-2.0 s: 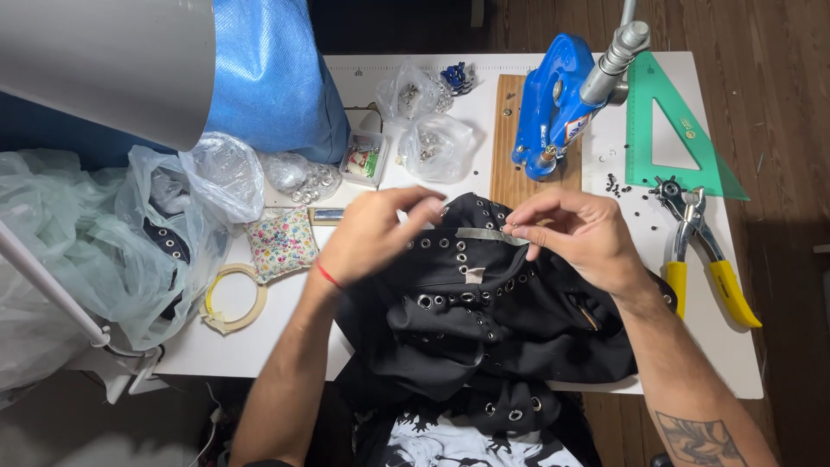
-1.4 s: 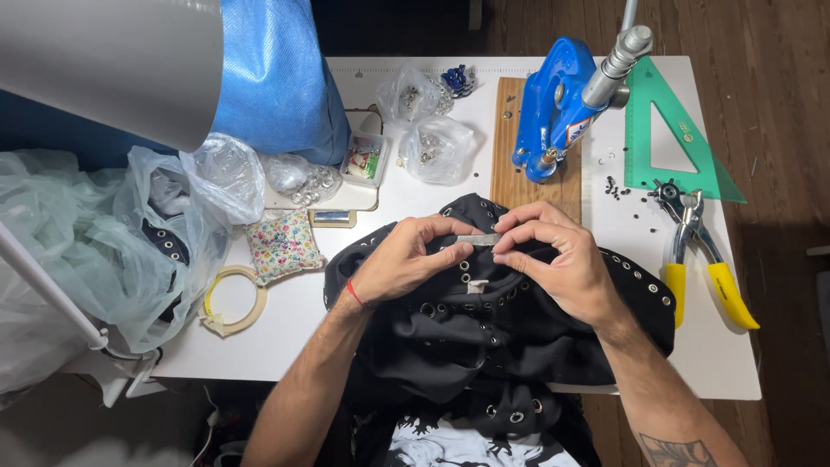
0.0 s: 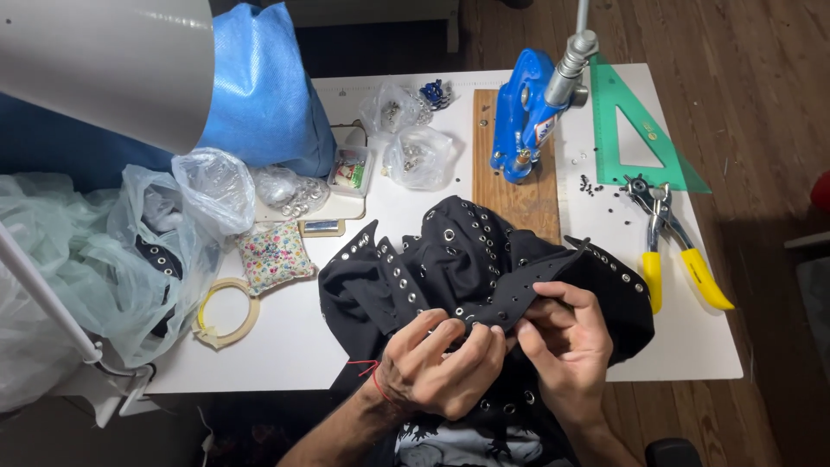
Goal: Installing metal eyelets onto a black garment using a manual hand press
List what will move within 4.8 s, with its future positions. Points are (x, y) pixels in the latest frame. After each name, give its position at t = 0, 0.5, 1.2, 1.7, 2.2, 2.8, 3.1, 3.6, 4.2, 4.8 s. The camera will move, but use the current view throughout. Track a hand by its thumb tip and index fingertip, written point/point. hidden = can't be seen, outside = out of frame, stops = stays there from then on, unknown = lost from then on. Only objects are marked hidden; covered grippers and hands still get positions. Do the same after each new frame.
black garment with metal eyelets: (480, 292) (486, 310) outside outside (627, 425) (481, 300) (490, 288) (482, 282) (484, 267) (501, 266)
left hand: (495, 342)/(497, 335) outside/(549, 430) (704, 311)/(705, 302) outside (504, 3)/(463, 94) (426, 179)/(436, 147) (534, 181)/(542, 177) (532, 175)/(525, 177) (528, 148)/(526, 144) (516, 141)/(527, 136)
right hand: (520, 326)/(539, 290) (565, 366)/(603, 307) outside unknown

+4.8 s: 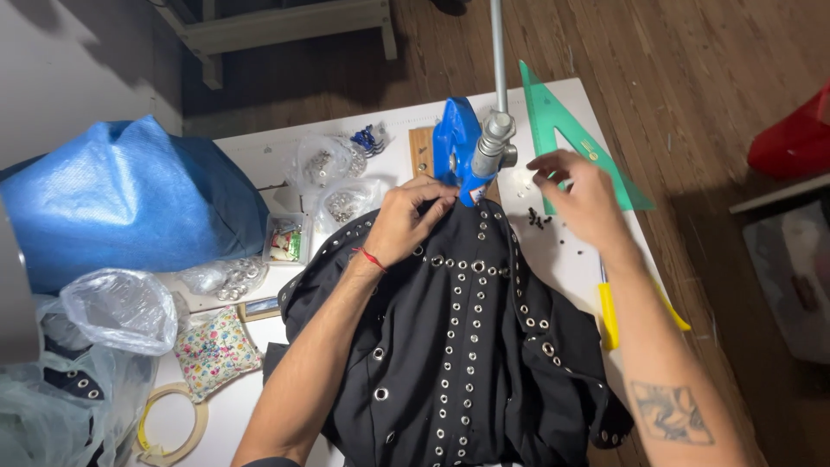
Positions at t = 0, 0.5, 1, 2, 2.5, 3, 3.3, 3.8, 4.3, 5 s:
black garment with metal eyelets: (454, 337) (445, 338) (444, 339) (445, 339) (447, 337) (442, 326) (439, 328) (445, 337) (437, 337) (437, 329)
metal press lever with blue grip: (498, 44) (498, 44) (498, 44) (498, 44) (498, 44) (498, 44) (498, 44) (573, 77) (577, 169) (570, 118)
left hand: (451, 200)/(462, 193) (451, 198)/(462, 192) (449, 197)/(463, 192) (449, 196)/(461, 192) (462, 209)/(459, 202) stops
right hand: (533, 178)/(530, 168) (522, 195)/(525, 190) (480, 202)/(486, 196) (477, 209)/(485, 196) (472, 207)/(482, 199) (506, 179)/(515, 161) outside outside (716, 128)/(654, 172) (652, 134)/(634, 72)

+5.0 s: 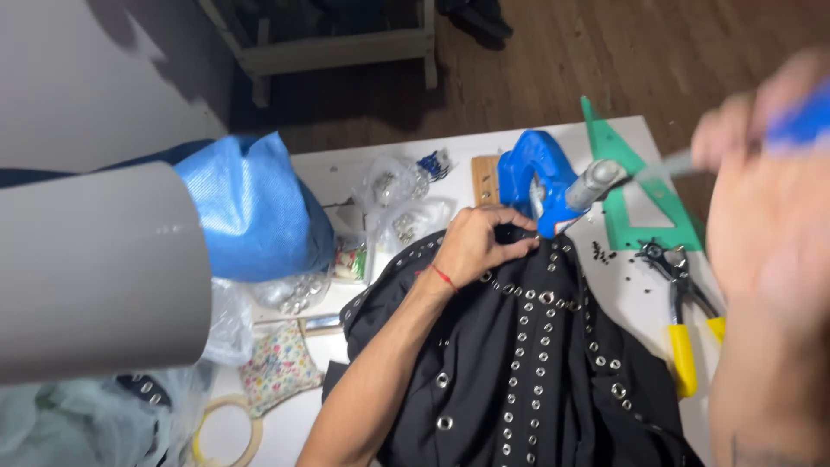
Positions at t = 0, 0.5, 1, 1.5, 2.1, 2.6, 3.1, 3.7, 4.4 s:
black garment with metal eyelets: (506, 357) (506, 354) (510, 364) (503, 375) (509, 382) (521, 413) (519, 426) (518, 422) (512, 422)
metal press lever with blue grip: (707, 156) (594, 84) stops
left hand: (538, 243)/(535, 225) (535, 247)/(536, 218) (517, 255)/(512, 233) (477, 270)/(485, 239) (525, 223)/(525, 219) (527, 303)/(522, 284) (534, 319)/(531, 309) (531, 311)/(526, 302) (535, 318)/(534, 285)
right hand: (826, 178)/(793, 115) (677, 27)/outside (419, 217)/(417, 234) (411, 220)/(414, 225) (585, 258)/(584, 252) (581, 279)/(579, 273) (530, 304)/(532, 292) (537, 304)/(533, 300) (532, 303)/(529, 289)

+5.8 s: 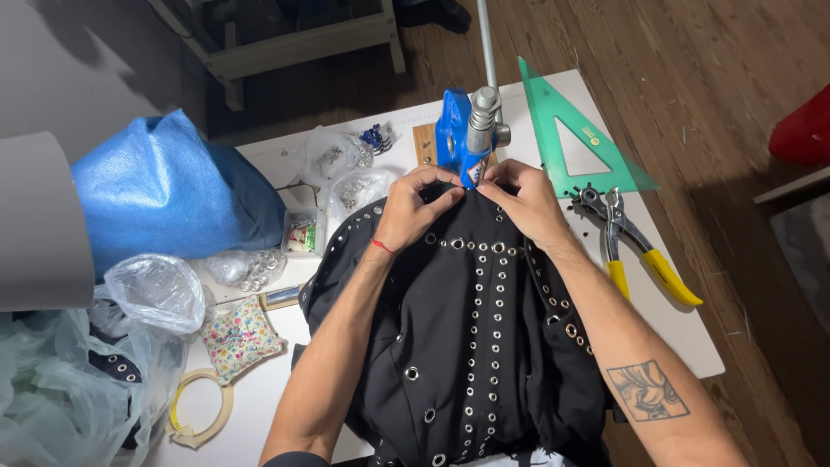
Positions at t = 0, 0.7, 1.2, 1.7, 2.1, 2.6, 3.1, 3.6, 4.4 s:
black garment with metal eyelets: (464, 324) (458, 317) (459, 319) (457, 323) (460, 319) (463, 324) (461, 321) (461, 320) (462, 308)
right hand: (475, 181)/(483, 177) (531, 173)/(537, 173) (533, 183)/(537, 179) (521, 188)/(530, 181) (541, 202)/(537, 196) (540, 180)/(535, 173) (520, 192)/(528, 190) (528, 189)/(530, 193) (515, 98)/(511, 89)

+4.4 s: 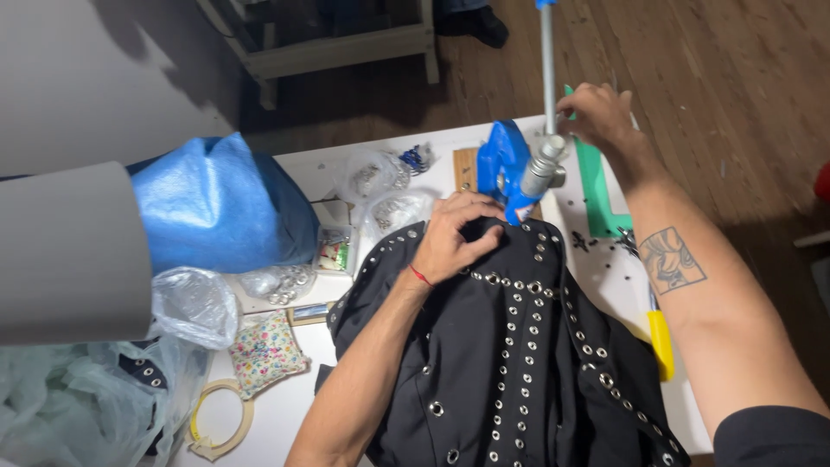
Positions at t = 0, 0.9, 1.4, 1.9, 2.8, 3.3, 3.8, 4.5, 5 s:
metal press lever with blue grip: (547, 54) (547, 54) (547, 54) (547, 54) (547, 54) (547, 54) (615, 98) (634, 203) (638, 148)
right hand: (561, 127)/(557, 117) (529, 213)/(535, 208) (522, 218)/(528, 208) (521, 219)/(532, 215) (523, 234)/(516, 227) (567, 2)/(544, 3) outside/(682, 7) (791, 204)/(719, 224) (774, 143)/(720, 23)

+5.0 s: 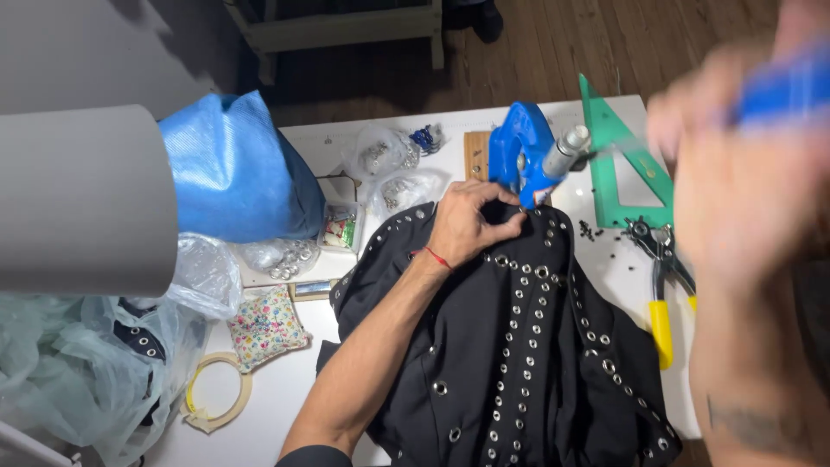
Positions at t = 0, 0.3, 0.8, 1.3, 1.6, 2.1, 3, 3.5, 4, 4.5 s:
black garment with metal eyelets: (499, 337) (500, 341) (498, 347) (499, 343) (501, 343) (491, 357) (489, 351) (483, 353) (493, 379) (492, 378)
metal press lever with blue grip: (674, 132) (577, 42) (572, 50) stops
left hand: (524, 218)/(518, 203) (522, 217)/(515, 203) (495, 196)/(491, 198) (503, 201)/(499, 204) (502, 203)/(500, 205) (494, 214)/(498, 214) (524, 201)/(521, 192) (516, 216)/(515, 206) (539, 293)/(544, 283) (540, 276)/(539, 262)
right hand: (829, 127)/(766, 5) (589, 41)/(584, 13) (553, 200)/(550, 195) (558, 198)/(556, 197) (553, 203)/(556, 196) (428, 231)/(428, 238) (399, 197)/(395, 196) (411, 235)/(407, 242) (529, 262)/(534, 253) (538, 265)/(530, 256)

